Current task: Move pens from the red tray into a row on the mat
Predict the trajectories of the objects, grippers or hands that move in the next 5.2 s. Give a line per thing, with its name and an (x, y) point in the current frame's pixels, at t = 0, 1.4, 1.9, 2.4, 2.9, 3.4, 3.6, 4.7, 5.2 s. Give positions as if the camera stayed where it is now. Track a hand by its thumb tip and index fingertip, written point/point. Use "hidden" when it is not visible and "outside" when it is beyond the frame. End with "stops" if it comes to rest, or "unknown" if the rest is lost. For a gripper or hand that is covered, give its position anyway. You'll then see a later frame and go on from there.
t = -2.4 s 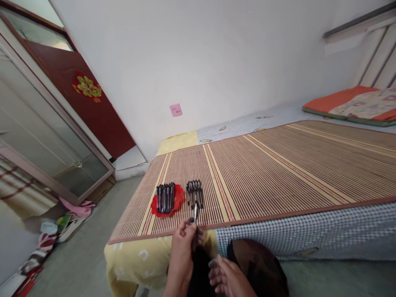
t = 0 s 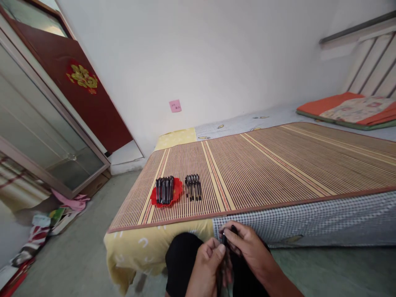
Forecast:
black gel pen: (223, 246) (232, 259) (219, 241) (212, 224) (208, 196) (207, 194) (205, 191) (204, 187) (203, 186)
left hand: (226, 243)/(228, 253) (236, 252)/(232, 267) (233, 242)/(228, 248) (211, 219)/(216, 228) (194, 182)/(197, 181) (197, 189)/(203, 185) (200, 192)/(208, 186) (204, 196)/(211, 191) (206, 197)/(208, 194)
right hand: (222, 229)/(221, 233) (254, 205)/(253, 207) (242, 210)/(240, 212) (213, 206)/(217, 212) (204, 179)/(210, 182) (203, 179)/(205, 182) (203, 180)/(205, 182) (206, 180)/(206, 180) (206, 178)/(206, 178)

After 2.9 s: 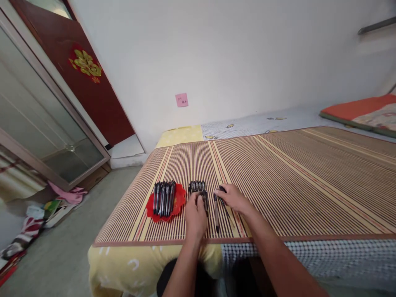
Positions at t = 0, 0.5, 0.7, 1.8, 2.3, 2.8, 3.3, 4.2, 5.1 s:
black gel pen: (217, 213) (213, 207) (211, 203) (211, 199) stops
left hand: (201, 195)/(204, 194) (203, 202)/(211, 197) (206, 206)/(216, 199) (211, 211)/(219, 205) (213, 212)/(216, 208) stops
right hand: (214, 191)/(220, 196) (210, 187)/(212, 191) (210, 188)/(212, 192) (214, 189)/(213, 191) (213, 187)/(213, 187) (218, 184)/(214, 181) (220, 184)/(219, 185) (219, 186)/(217, 183) (209, 180)/(207, 182)

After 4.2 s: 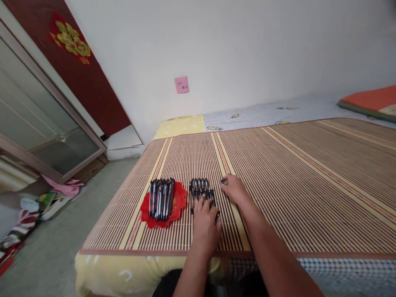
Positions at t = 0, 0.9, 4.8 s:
left hand: (215, 216)/(220, 213) (216, 216)/(221, 212) (138, 215)/(139, 213)
right hand: (224, 184)/(222, 181) (212, 178)/(209, 179) outside

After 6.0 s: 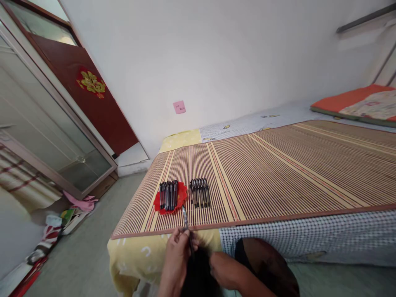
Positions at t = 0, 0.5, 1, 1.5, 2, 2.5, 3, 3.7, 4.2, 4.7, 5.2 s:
black gel pen: (187, 228) (216, 249) (223, 268) (219, 264) (221, 274) (223, 276) (223, 279) (218, 275) (216, 266) (219, 234) (217, 203)
left hand: (190, 228)/(187, 231) (220, 260)/(216, 264) (225, 268)/(223, 267) (225, 267)/(217, 265) (221, 265)/(227, 281) (224, 265)/(227, 278) (222, 267)/(232, 282) (227, 265)/(225, 274) (229, 262)/(227, 269) (217, 223)/(221, 230) (216, 218)/(220, 213)

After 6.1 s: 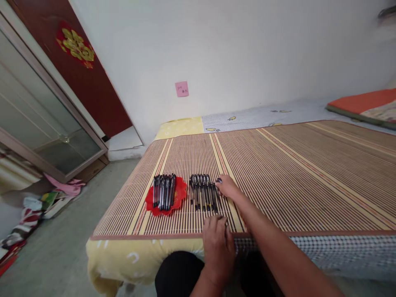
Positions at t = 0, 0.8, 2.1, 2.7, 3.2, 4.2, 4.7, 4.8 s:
left hand: (224, 229)/(230, 221) (222, 226)/(224, 215) stops
right hand: (216, 183)/(214, 182) (217, 184)/(212, 180) (218, 185)/(213, 182) (217, 184)/(213, 181) (218, 176)/(215, 172) (214, 176)/(211, 175) stops

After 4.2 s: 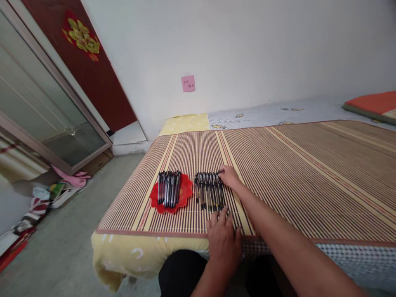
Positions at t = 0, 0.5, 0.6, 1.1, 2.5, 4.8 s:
right hand: (220, 175)/(217, 174) (221, 174)/(219, 176) (221, 174)/(219, 176) (223, 178)/(219, 177) (224, 185)/(221, 184) (253, 220)/(222, 237)

